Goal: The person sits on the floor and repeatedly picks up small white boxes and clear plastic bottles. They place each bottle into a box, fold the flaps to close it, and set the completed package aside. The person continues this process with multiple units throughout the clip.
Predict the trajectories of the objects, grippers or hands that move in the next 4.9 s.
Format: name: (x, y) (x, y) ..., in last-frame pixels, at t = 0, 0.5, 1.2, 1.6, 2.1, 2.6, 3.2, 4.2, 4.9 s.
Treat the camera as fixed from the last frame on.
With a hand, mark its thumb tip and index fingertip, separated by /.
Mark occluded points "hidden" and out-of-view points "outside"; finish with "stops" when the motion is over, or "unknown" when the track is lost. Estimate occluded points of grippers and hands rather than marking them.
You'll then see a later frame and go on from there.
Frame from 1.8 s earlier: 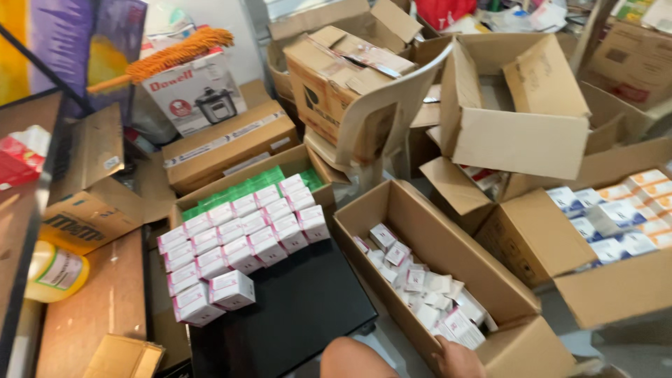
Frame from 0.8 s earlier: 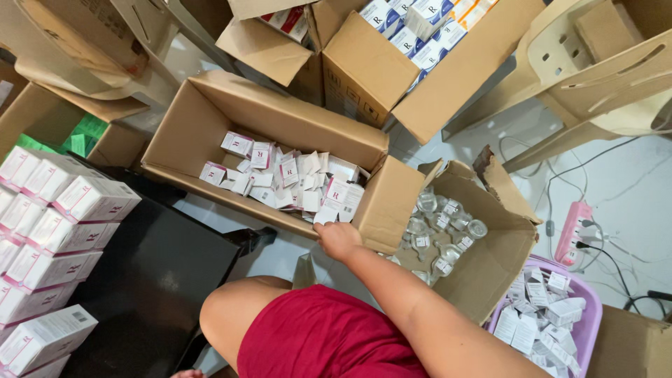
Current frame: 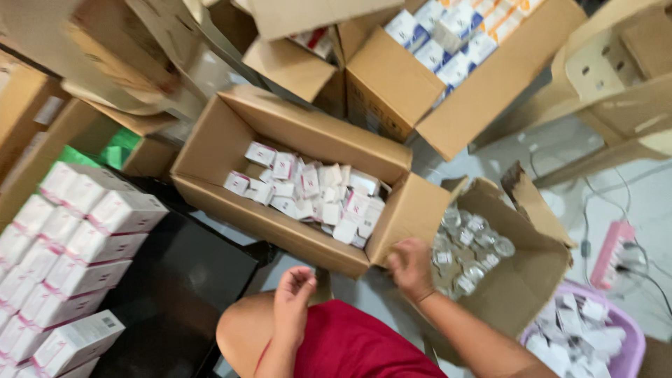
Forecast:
clear plastic bottle: hidden hidden hidden (513, 228) (254, 293) (185, 309) (187, 311) (196, 310) (196, 310)
white and pink medicine carton: hidden hidden hidden hidden hidden hidden (326, 194) outside outside
left hand: (311, 279)/(308, 270) (324, 270)/(322, 261) (330, 281)/(326, 270) (336, 272)/(332, 263) (270, 289)/(256, 280) (209, 296)/(163, 309) (208, 302)/(157, 320) outside outside
right hand: (392, 257)/(397, 247) (455, 262)/(461, 239) (452, 218)/(460, 211) (512, 228)/(533, 230) (289, 319)/(279, 289) (330, 221)/(333, 209) (334, 191)/(339, 187) outside outside

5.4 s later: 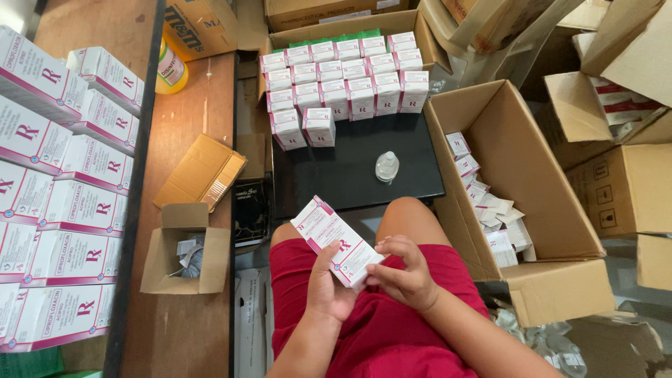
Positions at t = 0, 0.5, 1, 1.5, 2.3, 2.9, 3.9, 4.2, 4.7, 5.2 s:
clear plastic bottle: (387, 166) (387, 166) (387, 166) (387, 166) (370, 258) (366, 251) (369, 224) (370, 222) (360, 222) (360, 231)
white and pink medicine carton: (336, 243) (320, 215) (344, 171) (332, 161) (332, 161) (332, 161) (332, 161) (332, 161) (332, 161) (341, 169)
white paper leaflet: hidden hidden hidden hidden (327, 237) (348, 260) (351, 226) (362, 232) (351, 229) (351, 237)
left hand: (334, 245)/(346, 236) (341, 227)/(307, 218) (261, 240)/(243, 231) (204, 267)/(199, 256) (311, 239)/(306, 229) (348, 283)/(339, 285) (362, 248)/(370, 230) (355, 240)/(358, 214) (330, 192)/(308, 157) (347, 190)/(328, 165)
right hand: (367, 282)/(373, 266) (351, 265)/(354, 213) (344, 194)/(346, 172) (366, 185)/(369, 167) (378, 242)/(372, 221) (369, 237)/(361, 223) (367, 231)/(369, 211) (365, 238)/(362, 211) (358, 233)/(353, 218) (357, 241)/(352, 220)

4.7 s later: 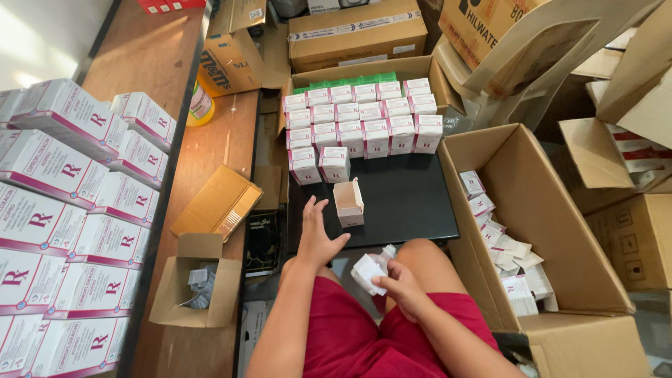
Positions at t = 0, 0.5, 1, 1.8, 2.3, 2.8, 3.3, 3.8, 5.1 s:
clear plastic bottle: (376, 267) (376, 276) (364, 216) (363, 227) (369, 227) (370, 225) hidden hidden hidden
white and pink medicine carton: (349, 204) (359, 213) (361, 221) (365, 220) (371, 222) stops
left hand: (348, 235)/(328, 201) (364, 234)/(347, 208) (377, 240)/(345, 216) (382, 245)/(350, 215) (371, 245)/(361, 225) (376, 242)/(343, 216) (382, 252)/(365, 227) (380, 245)/(360, 224) (362, 231)/(358, 222)
right hand: (375, 278)/(370, 262) (373, 287)/(368, 264) (363, 232)/(369, 201) (373, 241)/(363, 219) (368, 246)/(370, 217) (372, 243)/(381, 227) (383, 234)/(384, 224) (375, 239)/(378, 229) (377, 236)/(375, 230)

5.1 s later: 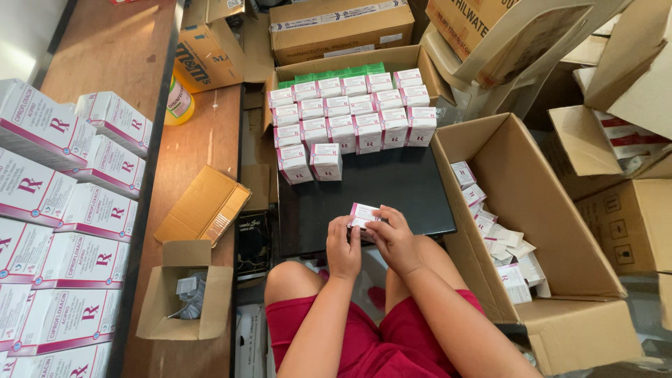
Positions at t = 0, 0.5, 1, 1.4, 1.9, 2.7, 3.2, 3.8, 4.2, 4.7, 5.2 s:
white and pink medicine carton: (364, 219) (364, 219) (365, 220) (369, 196) (349, 150) stops
white and pink medicine carton: hidden hidden hidden hidden hidden hidden hidden hidden (490, 276) (479, 270) (441, 199)
left hand: (356, 227)/(352, 218) (355, 227)/(346, 222) (354, 226)/(348, 225) (358, 223)/(350, 218) (357, 217)/(354, 217) (377, 233)/(378, 229) (368, 237)/(370, 234) (371, 234)/(373, 233) (357, 238)/(361, 235) (371, 228)/(373, 226) (380, 250)/(368, 226)
right hand: (371, 232)/(370, 225) (370, 231)/(373, 226) (370, 233)/(372, 227) (374, 205)/(374, 196) (361, 171)/(352, 150) (498, 273)/(521, 254) (495, 279)/(523, 258) (497, 281)/(514, 276) (497, 282)/(526, 269) (469, 275)/(474, 270) (464, 220)/(477, 220)

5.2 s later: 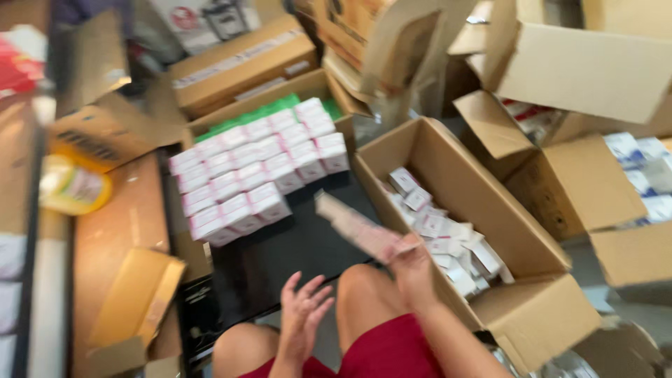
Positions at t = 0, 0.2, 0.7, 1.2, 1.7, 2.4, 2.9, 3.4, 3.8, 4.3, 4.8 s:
white and pink medicine carton: (359, 229) (269, 305) (269, 300) (294, 292) (298, 291) (292, 294) (293, 291) (308, 289) (259, 278) (296, 269) (291, 276)
left hand: (307, 302)/(298, 273) (270, 335)/(278, 274) (284, 321)/(231, 285) (309, 301)/(273, 292) (313, 301)/(283, 302) (311, 305)/(294, 311) (318, 307)/(312, 313) (325, 311)/(317, 319) (243, 294)/(223, 290) (266, 282)/(265, 274) (272, 285)/(259, 280)
right hand: (386, 245)/(398, 242) (304, 330)/(306, 323) (313, 326)/(301, 298) (307, 318)/(309, 286) (318, 303)/(319, 281) (323, 291)/(320, 285) (325, 297)/(326, 288) (336, 281)/(331, 276) (321, 287)/(320, 258) (293, 296)/(303, 268) (294, 302)/(296, 282)

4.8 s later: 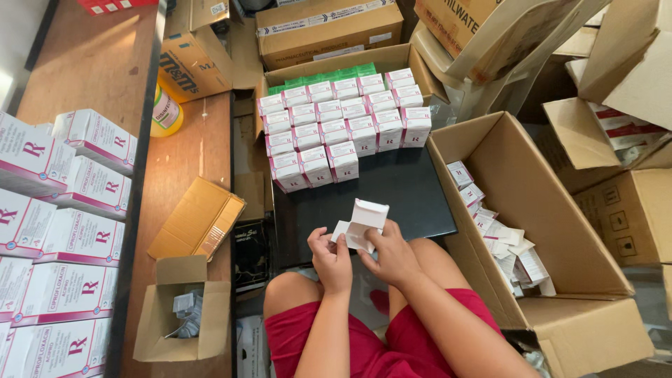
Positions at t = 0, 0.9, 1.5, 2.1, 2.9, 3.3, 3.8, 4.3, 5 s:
white and pink medicine carton: (360, 230) (357, 224) (352, 212) (340, 201) stops
white paper leaflet: hidden hidden hidden hidden hidden (222, 236) (489, 303) (454, 243) (470, 244)
curled white paper leaflet: hidden hidden hidden hidden hidden (231, 244) (406, 220) stops
left hand: (341, 235)/(330, 227) (341, 239)/(343, 222) (354, 233)/(331, 212) (246, 244)/(235, 239) (201, 298)/(196, 289) (261, 261)/(257, 253) (480, 297)/(481, 296) (452, 228)/(452, 220) (463, 235)/(461, 236)
right hand: (360, 253)/(366, 236) (375, 239)/(381, 231) (361, 247)/(372, 205) (399, 225)/(421, 179) (477, 275)/(474, 260) (489, 266)/(486, 251) outside (520, 376)/outside (504, 323)/(506, 325)

